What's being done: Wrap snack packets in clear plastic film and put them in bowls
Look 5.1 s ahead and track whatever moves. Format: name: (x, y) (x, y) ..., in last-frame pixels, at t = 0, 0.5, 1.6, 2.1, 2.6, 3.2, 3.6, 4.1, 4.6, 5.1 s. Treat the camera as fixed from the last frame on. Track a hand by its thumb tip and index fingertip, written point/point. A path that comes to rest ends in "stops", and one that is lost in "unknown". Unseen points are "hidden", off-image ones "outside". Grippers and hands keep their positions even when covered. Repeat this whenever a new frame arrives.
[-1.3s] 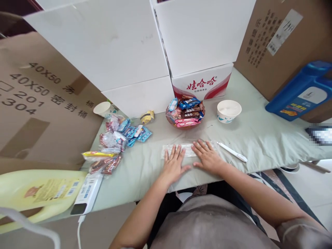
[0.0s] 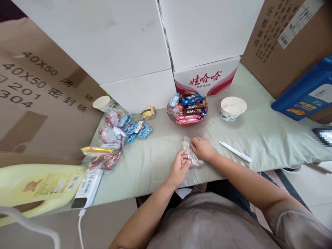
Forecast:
clear plastic film: (191, 152) (193, 155) (192, 158) (196, 154) (228, 102) hidden hidden hidden hidden hidden
clear plastic film: (144, 129) (144, 129) (144, 129) (144, 129) (144, 129) (144, 129) (144, 129) (189, 153) (189, 153) (178, 155)
light blue snack packets: (145, 130) (145, 130) (145, 130) (145, 130) (145, 130) (145, 130) (144, 129) (189, 154) (189, 153) (185, 155)
white utility knife: (236, 151) (236, 151) (236, 151) (236, 151) (236, 151) (236, 151) (230, 150) (205, 155) (220, 147) (228, 148)
left hand: (190, 162)/(189, 154) (189, 163)/(191, 159) (193, 159)/(197, 149) (192, 156)/(191, 153) (188, 153)/(191, 151) (169, 145)/(170, 141) (148, 132)/(149, 128) (180, 155)/(180, 152) (184, 157)/(185, 157) (160, 156)/(160, 158)
right hand: (191, 145)/(190, 141) (191, 142)/(191, 142) (196, 162)/(193, 163) (201, 143)/(200, 141) (231, 106)/(227, 103) (227, 108)/(230, 106) (228, 153)/(226, 147) (204, 157)/(197, 153) (220, 150)/(216, 148) (200, 155)/(196, 155)

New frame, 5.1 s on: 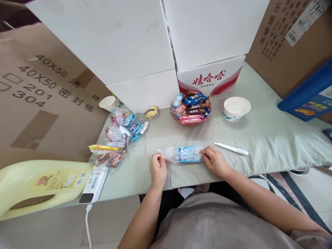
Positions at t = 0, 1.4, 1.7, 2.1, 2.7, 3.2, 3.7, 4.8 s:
clear plastic film: (181, 155) (189, 161) (187, 158) (189, 160) (184, 160) (191, 162) (189, 168) (189, 161)
light blue snack packets: (188, 154) (192, 152) (187, 145) (191, 141) (194, 109) stops
left hand: (163, 155)/(163, 157) (185, 160)/(187, 148) (178, 155)/(180, 148) (182, 150)/(188, 142) (182, 113)/(190, 108) (181, 160)/(183, 151) (173, 186)/(177, 185) (170, 169)/(172, 171)
right hand: (203, 155)/(199, 155) (199, 169)/(199, 148) (199, 169)/(199, 148) (199, 169)/(199, 149) (200, 168)/(199, 149) (203, 167)/(203, 150) (221, 179)/(212, 174) (213, 164)/(213, 167)

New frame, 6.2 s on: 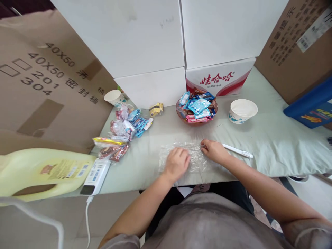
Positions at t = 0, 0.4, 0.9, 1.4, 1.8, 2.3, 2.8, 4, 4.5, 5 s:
clear plastic film: (187, 158) (187, 156) (189, 155) (188, 154) (186, 155) (185, 156) (196, 162) (201, 155) (204, 153) (203, 160)
left hand: (188, 156)/(187, 151) (198, 169)/(199, 154) (165, 171)/(168, 168) (162, 157)/(164, 156) (162, 156)/(162, 155) (193, 169)/(188, 151) (206, 181)/(208, 171) (204, 172)/(207, 165) (199, 162)/(203, 159) (195, 162)/(202, 150)
right hand: (203, 148)/(201, 145) (199, 160)/(196, 147) (212, 171)/(207, 162) (208, 169)/(206, 160) (211, 149)/(209, 150) (190, 173)/(187, 153) (221, 187)/(214, 184) (200, 148)/(199, 147) (207, 180)/(202, 166) (206, 157)/(201, 154)

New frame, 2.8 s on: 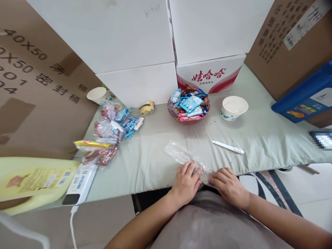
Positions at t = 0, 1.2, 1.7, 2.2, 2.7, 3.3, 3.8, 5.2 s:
clear plastic film: (190, 161) (194, 154) (197, 152) (197, 159) (199, 155) (229, 102) hidden hidden
clear plastic film: (147, 108) (147, 108) (147, 108) (147, 108) (147, 108) (147, 108) (147, 108) (180, 149)
yellow snack packets: (147, 108) (147, 108) (147, 108) (147, 108) (147, 108) (147, 108) (147, 108) (180, 150)
white utility knife: (228, 147) (228, 147) (228, 147) (228, 147) (228, 147) (228, 147) (228, 147) (199, 150)
left hand: (200, 179)/(202, 169) (198, 170)/(201, 164) (193, 161)/(197, 158) (189, 161)/(195, 149) (194, 161)/(196, 153) (191, 160)/(194, 158) (189, 162)/(192, 158) (177, 151)/(174, 143)
right hand: (215, 184)/(208, 182) (193, 146)/(193, 145) (201, 179)/(196, 165) (200, 155)/(194, 153) (203, 153)/(197, 147) (230, 105)/(228, 103) (221, 115)/(226, 109) (201, 153)/(195, 149)

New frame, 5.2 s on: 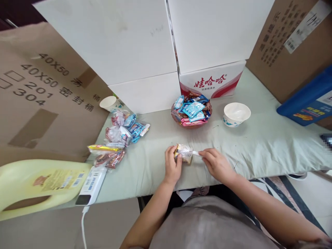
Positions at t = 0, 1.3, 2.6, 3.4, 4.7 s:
clear plastic film: (184, 153) (197, 162) (190, 175) (196, 177) (188, 165)
yellow snack packets: (183, 154) (196, 162) (186, 170) (191, 179) (178, 114)
white utility knife: (201, 154) (225, 152) (230, 152) stops
left hand: (180, 155)/(178, 147) (180, 163)/(177, 152) (181, 168)/(181, 167) (188, 186)/(189, 172) (167, 117)/(180, 112)
right hand: (204, 157)/(198, 153) (224, 159)/(221, 153) (206, 183)/(198, 182) (199, 166)/(193, 160) (195, 172)/(191, 165)

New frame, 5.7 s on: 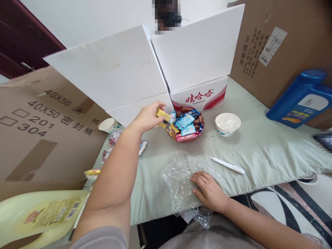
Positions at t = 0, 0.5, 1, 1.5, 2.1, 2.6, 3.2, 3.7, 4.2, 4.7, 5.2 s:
clear plastic film: (187, 182) (187, 182) (192, 181) (194, 182) (192, 175) (194, 175) (193, 174) (192, 174) (189, 172) (194, 178) (206, 190)
yellow snack packets: (167, 121) (178, 125) stops
left hand: (165, 117)/(167, 107) (196, 152)/(199, 149) (180, 179)/(176, 167) (170, 211)/(175, 212) (168, 181)/(164, 176) (171, 176)/(171, 173) (180, 193)/(177, 176) (165, 185)/(168, 184) (168, 171)/(167, 164) (182, 184)/(177, 172) (203, 196)/(209, 191)
right hand: (195, 189)/(190, 181) (193, 192)/(189, 183) (209, 180)/(204, 161) (226, 191)/(217, 187) (221, 171)/(218, 162) (219, 169)/(215, 162) (213, 194)/(209, 168) (221, 178)/(217, 177) (208, 166)/(207, 157) (218, 202)/(211, 177) (225, 217)/(216, 222)

